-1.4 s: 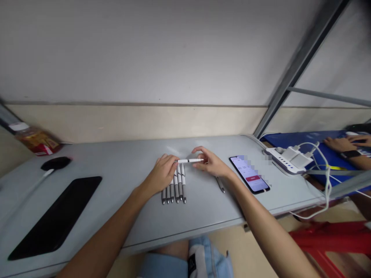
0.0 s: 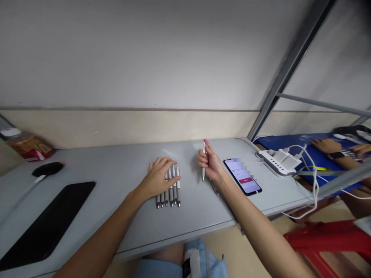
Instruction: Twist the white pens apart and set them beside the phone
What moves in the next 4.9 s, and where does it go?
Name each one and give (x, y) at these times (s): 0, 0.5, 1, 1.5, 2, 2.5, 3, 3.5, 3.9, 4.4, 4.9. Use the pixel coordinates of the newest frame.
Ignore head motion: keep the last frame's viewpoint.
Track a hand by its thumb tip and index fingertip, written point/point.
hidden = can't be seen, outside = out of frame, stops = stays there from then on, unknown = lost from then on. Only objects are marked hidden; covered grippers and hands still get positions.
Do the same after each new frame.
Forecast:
white pen with grey grip: (203, 161) (204, 162) (204, 165) (203, 161) (204, 174) (206, 177) (207, 177) (207, 183) stops
white pen with grey grip: (178, 186) (178, 186) (178, 186) (178, 186) (178, 186) (178, 186) (178, 187) (179, 177) (177, 167) (178, 165) (177, 164)
left hand: (178, 177)/(178, 166) (177, 179)/(180, 173) (175, 180)/(179, 173) (172, 180)/(179, 174) (177, 180)/(179, 174) (180, 182)/(181, 176) (185, 186)/(183, 186) (184, 183)/(184, 179) (178, 170)/(179, 168) (169, 167)/(172, 171) (168, 167)/(171, 172)
right hand: (204, 146)/(203, 143) (205, 145)/(205, 144) (204, 146)/(204, 146) (204, 147)/(201, 144) (199, 161)/(202, 159) (202, 167)/(204, 162) (201, 164)/(203, 161) (189, 170)/(183, 160) (190, 161)/(192, 166) (189, 159)/(194, 172) (188, 162)/(187, 167)

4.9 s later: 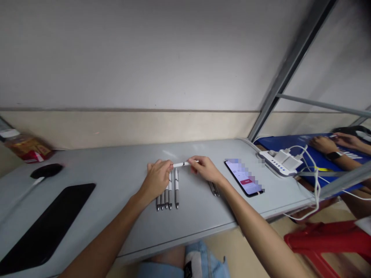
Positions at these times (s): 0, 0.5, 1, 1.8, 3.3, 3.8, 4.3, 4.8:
left hand: (169, 168)/(172, 173) (175, 168)/(174, 172) (175, 169)/(176, 170) (171, 167)/(175, 166) (175, 169)/(176, 172) (175, 170)/(176, 173) (172, 170)/(173, 176) (176, 170)/(179, 165)
right hand: (189, 163)/(188, 168) (190, 167)/(189, 160) (189, 166)/(188, 169) (199, 161)/(194, 159) (191, 162)/(193, 170) (189, 169)/(190, 168) (189, 168)/(190, 175) (196, 155)/(194, 156)

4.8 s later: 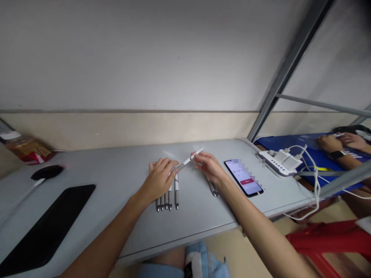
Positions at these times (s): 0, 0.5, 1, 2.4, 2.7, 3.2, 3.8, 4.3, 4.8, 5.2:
white pen with grey grip: (185, 162) (208, 159) (207, 160) (205, 179) (208, 185) stops
white pen with grey grip: (176, 189) (176, 189) (176, 189) (174, 174) (179, 173) (179, 166) (178, 167) (180, 166) stops
left hand: (176, 170)/(179, 166) (178, 179)/(178, 176) (181, 183)/(182, 183) (178, 173)/(179, 170) (181, 174)/(184, 172) (177, 170)/(179, 169) (169, 169)/(171, 175) (173, 168)/(174, 173) (174, 170)/(175, 170) (173, 169)/(172, 175)
right hand: (196, 156)/(194, 156) (208, 147)/(207, 140) (206, 148)/(205, 141) (200, 167)/(199, 159) (188, 170)/(185, 156) (191, 161)/(193, 171) (189, 165)/(189, 172) (190, 166)/(189, 162) (190, 168)/(188, 164) (190, 169)/(187, 167)

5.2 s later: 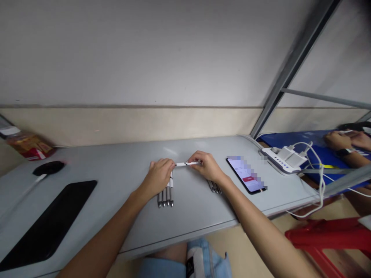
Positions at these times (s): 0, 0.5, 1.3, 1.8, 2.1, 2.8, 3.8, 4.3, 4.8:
white pen with grey grip: (181, 164) (181, 160) (180, 164) (179, 164) (179, 163) (180, 164) (181, 165) (209, 156) (207, 156)
left hand: (173, 166)/(173, 172) (171, 166)/(177, 163) (175, 168)/(176, 171) (175, 167)/(175, 172) (175, 167)/(175, 171) (175, 167)/(175, 171) (171, 165)/(173, 169) (172, 172)/(174, 167) (173, 174)/(174, 168)
right hand: (191, 165)/(188, 164) (200, 159)/(193, 157) (188, 164)/(186, 163) (191, 161)/(193, 169) (191, 163)/(192, 168) (190, 166)/(190, 161) (191, 165)/(191, 172) (209, 144)/(207, 138) (207, 144)/(205, 139)

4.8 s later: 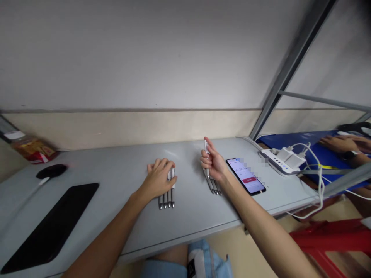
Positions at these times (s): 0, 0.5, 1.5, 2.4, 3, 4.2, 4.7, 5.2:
white pen with grey grip: (206, 158) (205, 160) (202, 177) (205, 182) stops
white pen with grey grip: (173, 188) (173, 188) (173, 189) (177, 180) (180, 167) stops
left hand: (174, 176)/(175, 170) (175, 176)/(175, 171) (178, 181)/(178, 181) (177, 179)/(180, 177) (179, 170)/(180, 168) (174, 166)/(175, 172) (175, 168)/(176, 168) (173, 167)/(174, 172)
right hand: (207, 146)/(205, 141) (203, 148)/(202, 147) (198, 162)/(197, 161) (189, 173)/(182, 169) (190, 163)/(189, 163) (190, 164)/(190, 163) (191, 165)/(189, 159) (195, 165)/(191, 163)

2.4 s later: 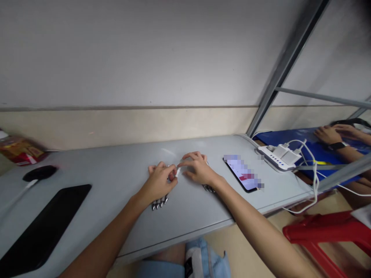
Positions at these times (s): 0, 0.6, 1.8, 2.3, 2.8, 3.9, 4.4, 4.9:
white pen with grey grip: (173, 180) (176, 166) stops
left hand: (174, 179)/(176, 177) (175, 170)/(176, 167) (170, 166)/(171, 171) (170, 167)/(172, 168) (169, 166)/(170, 171) (171, 168)/(172, 171) stops
right hand: (185, 172)/(178, 168) (186, 162)/(185, 161) (186, 163)/(186, 162) (188, 164)/(185, 158) (192, 163)/(187, 162) (186, 163)/(182, 161) (189, 159)/(189, 167) (189, 160)/(190, 168)

